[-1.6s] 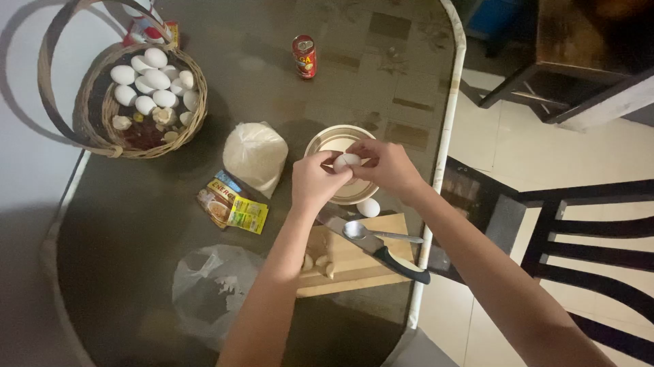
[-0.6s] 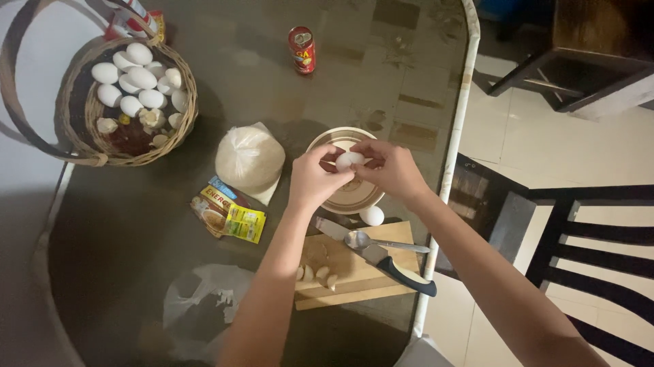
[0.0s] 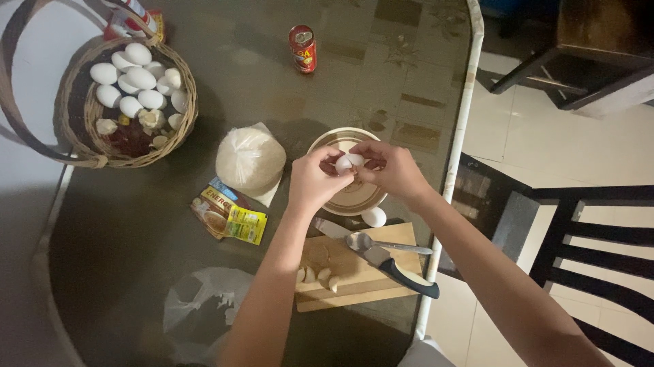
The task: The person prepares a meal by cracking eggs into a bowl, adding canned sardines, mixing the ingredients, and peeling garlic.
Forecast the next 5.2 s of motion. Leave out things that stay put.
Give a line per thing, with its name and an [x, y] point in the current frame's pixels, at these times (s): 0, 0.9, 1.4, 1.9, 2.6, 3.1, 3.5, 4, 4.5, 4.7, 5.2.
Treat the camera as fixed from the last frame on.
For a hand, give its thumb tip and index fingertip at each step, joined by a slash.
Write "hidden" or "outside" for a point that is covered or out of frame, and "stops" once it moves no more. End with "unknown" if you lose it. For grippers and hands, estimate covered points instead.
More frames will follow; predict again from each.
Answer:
white egg (and its shell): [349, 163] [350, 159] [351, 159] [352, 161] [319, 236] [219, 295] [219, 307] [220, 321] stops
white egg (and its shell): [374, 216] [374, 216] [374, 216] [374, 216] [374, 216] [374, 216] [374, 216] [373, 219] [383, 229] [365, 222] [343, 198]
left hand: [352, 171]/[344, 157] [344, 175]/[336, 157] [338, 174]/[330, 149] [340, 175]/[336, 153] [308, 271]/[295, 242] [213, 353]/[182, 344] [221, 346]/[188, 341] [348, 254]/[346, 241] [384, 251]/[385, 219] [366, 234]/[361, 205] [332, 201]/[339, 189]
right hand: [357, 172]/[353, 152] [365, 168]/[359, 145] [369, 168]/[361, 145] [378, 164]/[376, 156] [341, 238]/[331, 230] [223, 309]/[229, 287] [268, 302]/[270, 287] [367, 230]/[379, 206] [397, 223]/[390, 225] [394, 236]/[389, 229] [404, 255]/[406, 246]

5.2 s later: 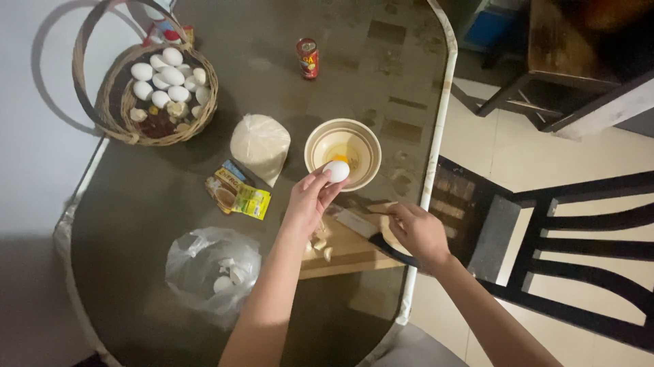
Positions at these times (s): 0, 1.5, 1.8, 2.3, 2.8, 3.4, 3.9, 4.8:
white egg (and its shell): [336, 171] [344, 151] [346, 149] [343, 124] [342, 129] [346, 149] [349, 147] [346, 136]
metal spoon: [368, 209] [349, 148] [358, 120] [343, 100] [337, 109] [340, 129] [344, 128] [358, 130]
left hand: [326, 171]/[333, 165] [334, 154]/[338, 149] [334, 154]/[340, 144] [336, 125]/[338, 125] [342, 132]/[339, 129] [348, 152]/[342, 146] [351, 153]/[341, 143] [339, 146]/[337, 123]
right hand: [388, 220]/[389, 213] [369, 172]/[368, 157] [360, 150]/[371, 140] [345, 127]/[356, 121] [346, 135]/[353, 119] [352, 159]/[357, 141] [354, 157]/[359, 140] [364, 159]/[360, 136]

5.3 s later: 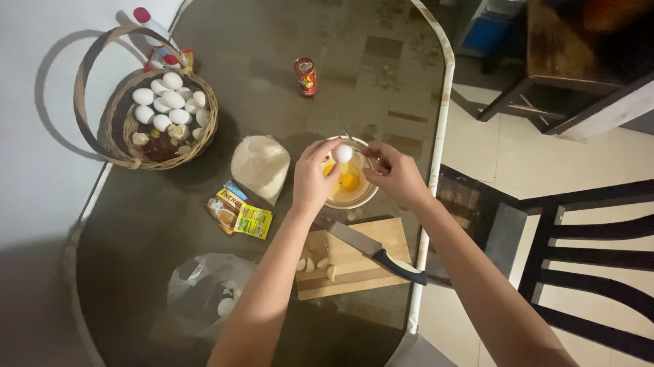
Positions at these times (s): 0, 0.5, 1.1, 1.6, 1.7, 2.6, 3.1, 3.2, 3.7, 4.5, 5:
white egg (and its shell): [346, 155] [351, 165] [242, 250] [226, 292] stops
metal spoon: [356, 143] [355, 148] [375, 199] [379, 229] [382, 232] stops
left hand: [338, 164]/[338, 139] [341, 178]/[340, 162] [225, 275]/[220, 261] [225, 307]/[206, 301] [230, 304]/[214, 298] [179, 312]/[181, 296] [203, 309]/[202, 305] [205, 308]/[202, 299] [203, 302]/[201, 295] [268, 265]/[260, 233] [276, 223]/[273, 202]
right hand: [366, 174]/[366, 153] [357, 175]/[362, 157] [380, 219]/[379, 204] [389, 244]/[387, 234] [392, 248]/[389, 236] [215, 309]/[208, 287] [209, 301]/[204, 298] [213, 298]/[206, 293] [222, 297]/[218, 291] [310, 111]/[330, 89] [296, 85]/[314, 65]

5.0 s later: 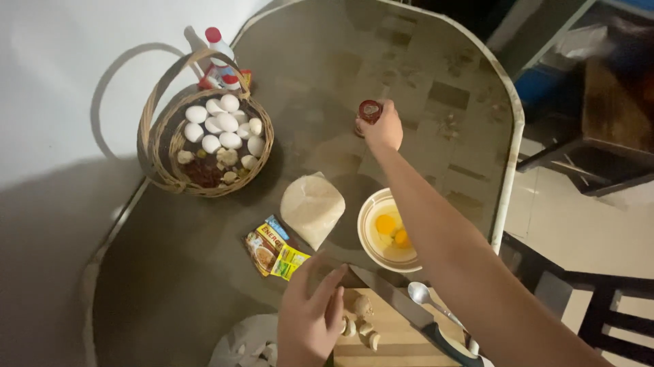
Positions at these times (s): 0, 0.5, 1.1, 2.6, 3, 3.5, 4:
red sardine can: [368, 117] [403, 274] outside outside outside outside outside
round pull-tab can lid: [370, 109] [404, 273] outside outside outside outside outside
left hand: [340, 291]/[341, 268] [395, 306]/[363, 251] outside/[430, 364] outside outside outside outside
right hand: [358, 122]/[380, 104] [397, 284]/[408, 244] outside outside outside outside outside

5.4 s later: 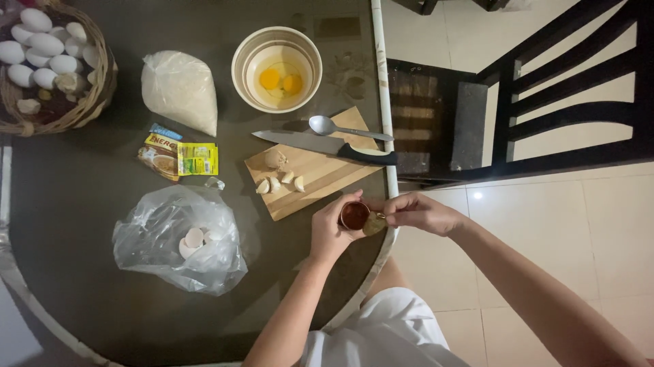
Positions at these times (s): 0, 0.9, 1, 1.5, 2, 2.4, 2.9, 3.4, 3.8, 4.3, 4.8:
red sardine can: [354, 216] [354, 224] [355, 225] [346, 226] [329, 243] [329, 243] [329, 243] [345, 225] [353, 215] [330, 138] [297, 34]
round pull-tab can lid: [375, 223] [367, 233] [366, 233] [369, 247] [365, 212] [222, 206] [213, 220] [206, 233] stops
left hand: [371, 227]/[357, 198] [370, 226]/[356, 203] [372, 229]/[356, 204] [365, 227]/[351, 200] [354, 251]/[320, 203] [285, 288]/[266, 285] outside/[309, 303] [380, 348]/[388, 265] [338, 232]/[329, 189] [348, 156]/[329, 122] [304, 64]/[267, 28]
right hand: [390, 221]/[397, 228] [376, 243]/[372, 248] [374, 244]/[374, 252] [372, 261]/[363, 249] [376, 235]/[372, 227] [243, 233]/[216, 227] [184, 264]/[186, 253] [370, 200]/[368, 176] [354, 231]/[358, 200] [354, 164]/[352, 127] [317, 37]/[313, 45]

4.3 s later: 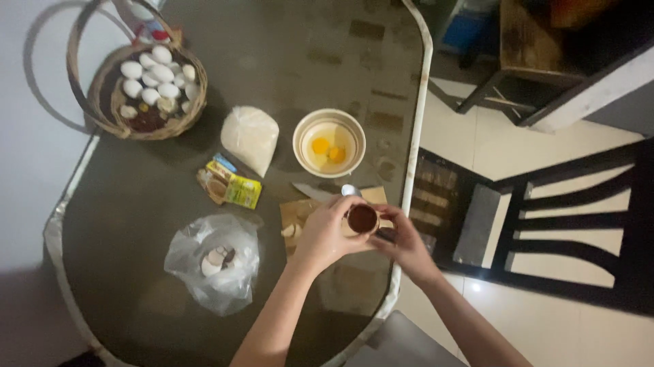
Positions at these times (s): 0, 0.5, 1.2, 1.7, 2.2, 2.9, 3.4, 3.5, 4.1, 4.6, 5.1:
red sardine can: [361, 219] [357, 132] [330, 110] [328, 109] [330, 115] [341, 113] [338, 108] [345, 103] [343, 115] [348, 118] [345, 129]
left hand: [370, 234]/[362, 204] [354, 152]/[335, 119] [333, 142]/[322, 113] [330, 134]/[322, 109] [334, 139]/[322, 113] [284, 168]/[271, 142] [288, 170]/[280, 147] [289, 171]/[282, 148] [285, 174]/[281, 152] [285, 171]/[281, 150] [299, 159]/[293, 147]
right hand: [372, 240]/[378, 209] [369, 130]/[363, 132] [325, 126]/[339, 97] [322, 131]/[339, 87] [331, 133]/[349, 102] [341, 132]/[355, 105] [341, 130]/[361, 105] [344, 124]/[368, 101] [345, 134]/[362, 115] [343, 130]/[358, 105] [366, 130]/[355, 141]

